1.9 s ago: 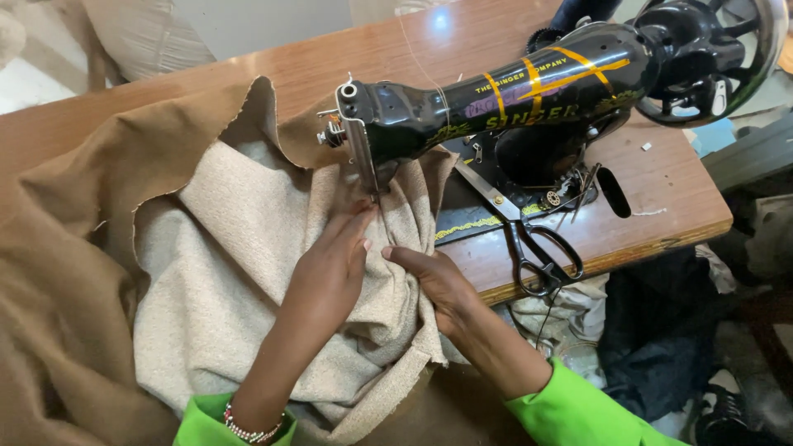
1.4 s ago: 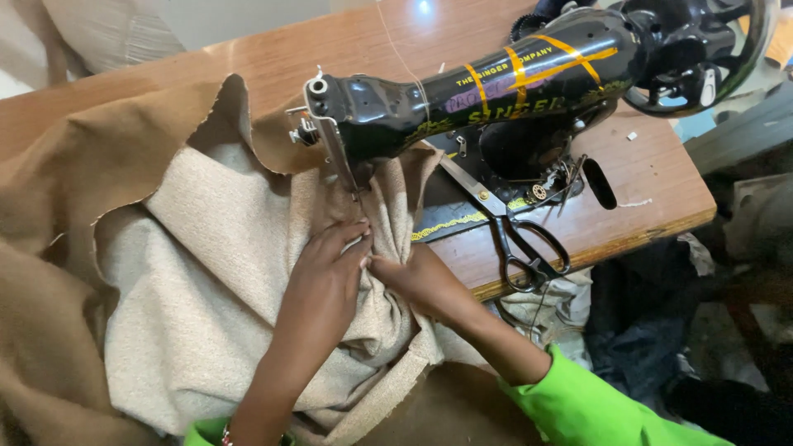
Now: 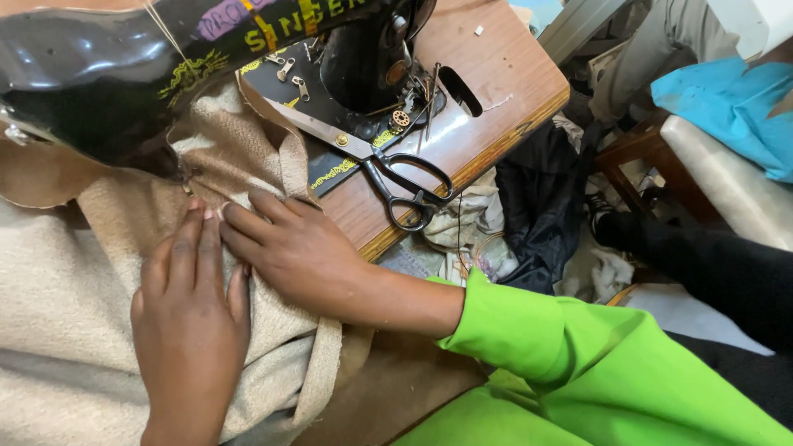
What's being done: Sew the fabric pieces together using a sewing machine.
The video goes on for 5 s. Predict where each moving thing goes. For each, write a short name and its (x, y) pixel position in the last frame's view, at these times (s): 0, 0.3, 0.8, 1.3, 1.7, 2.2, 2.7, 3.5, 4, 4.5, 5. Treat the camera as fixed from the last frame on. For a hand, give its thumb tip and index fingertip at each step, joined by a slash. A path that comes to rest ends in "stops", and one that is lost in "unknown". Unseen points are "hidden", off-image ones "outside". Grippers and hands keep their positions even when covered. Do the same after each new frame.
brown fabric with beige reverse side: (111, 310) (121, 305) (120, 316) (125, 313) (108, 331) (96, 335) (95, 340) (96, 356) (84, 363) (84, 369) (88, 374)
left hand: (240, 271)/(213, 212) (241, 266)/(220, 234) (243, 263)/(219, 239) (243, 264)/(218, 234) (243, 268)/(218, 240) (242, 259)/(208, 224) (236, 258)/(210, 226) (225, 246)/(198, 216) (202, 244)/(190, 213) (214, 243)/(203, 214) (208, 250)/(202, 217)
right hand: (246, 254)/(223, 227) (243, 253)/(234, 234) (246, 255)/(222, 219) (253, 247)/(233, 229) (249, 261)/(221, 225) (247, 243)/(213, 213) (227, 234)/(209, 207) (228, 229)/(203, 204) (233, 279)/(230, 240) (234, 282)/(226, 260) (244, 258)/(241, 243)

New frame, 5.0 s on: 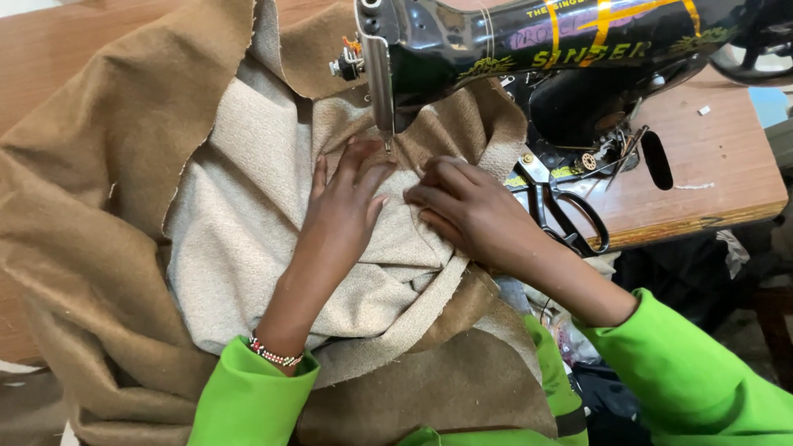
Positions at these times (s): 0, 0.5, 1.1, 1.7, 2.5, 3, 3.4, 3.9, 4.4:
left hand: (388, 194)/(395, 167) (372, 199)/(393, 187) (369, 201)/(397, 182) (372, 189)/(397, 175) (361, 215)/(397, 165) (363, 206)/(399, 165) (378, 202)/(400, 167) (364, 205)/(398, 173) (373, 212)/(400, 174)
right hand: (417, 212)/(419, 200) (422, 210)/(416, 203) (425, 207)/(415, 201) (415, 202)/(411, 194) (419, 195)/(413, 178) (418, 195)/(410, 175) (434, 236)/(415, 210) (410, 227)/(408, 215) (413, 226)/(408, 212)

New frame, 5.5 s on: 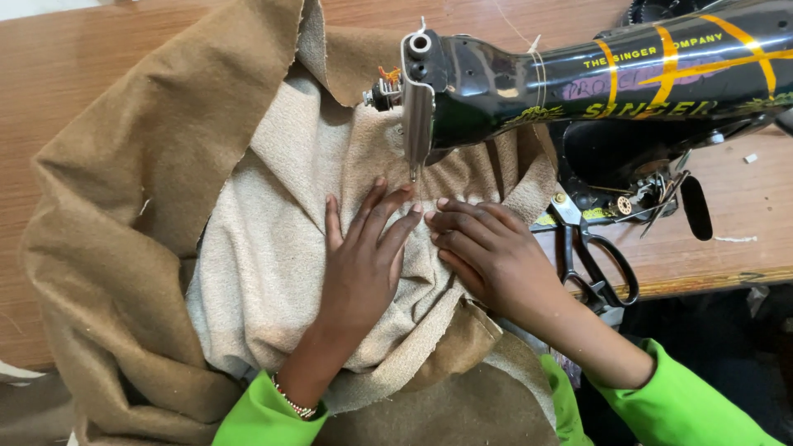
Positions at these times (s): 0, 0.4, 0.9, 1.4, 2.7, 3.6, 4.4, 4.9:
brown fabric with beige reverse side: (297, 254) (295, 260) (299, 260) (299, 263) (289, 284) (293, 274) (325, 261) (319, 257)
left hand: (401, 241)/(421, 213) (402, 235)/(422, 207) (404, 226)/(423, 200) (407, 224)/(426, 202) (315, 344)/(262, 299) (363, 262)/(384, 225) (439, 250)/(434, 228) (447, 252)/(430, 209)
right hand: (432, 253)/(436, 245) (430, 245)/(438, 236) (431, 238)/(441, 231) (431, 230)/(444, 222) (421, 376)/(405, 308) (380, 331)/(388, 281) (456, 298)/(464, 289) (446, 245)/(449, 211)

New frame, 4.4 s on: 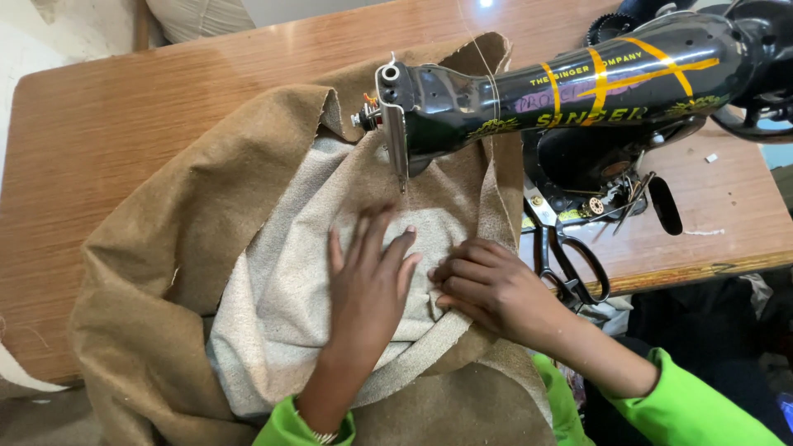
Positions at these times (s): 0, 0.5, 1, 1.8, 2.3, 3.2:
brown fabric with beige reverse side: (310, 273) (306, 270) (301, 268) (302, 262) (303, 260) (305, 256)
left hand: (418, 258)/(414, 238) (428, 260)/(409, 220) (423, 252)/(408, 209) (417, 229)/(396, 192) (415, 213)/(390, 181) (414, 199)/(397, 162)
right hand: (434, 301)/(443, 294) (425, 253)/(428, 222) (418, 247)/(425, 205) (411, 237)/(421, 185) (419, 230)/(428, 184) (428, 257)/(421, 239)

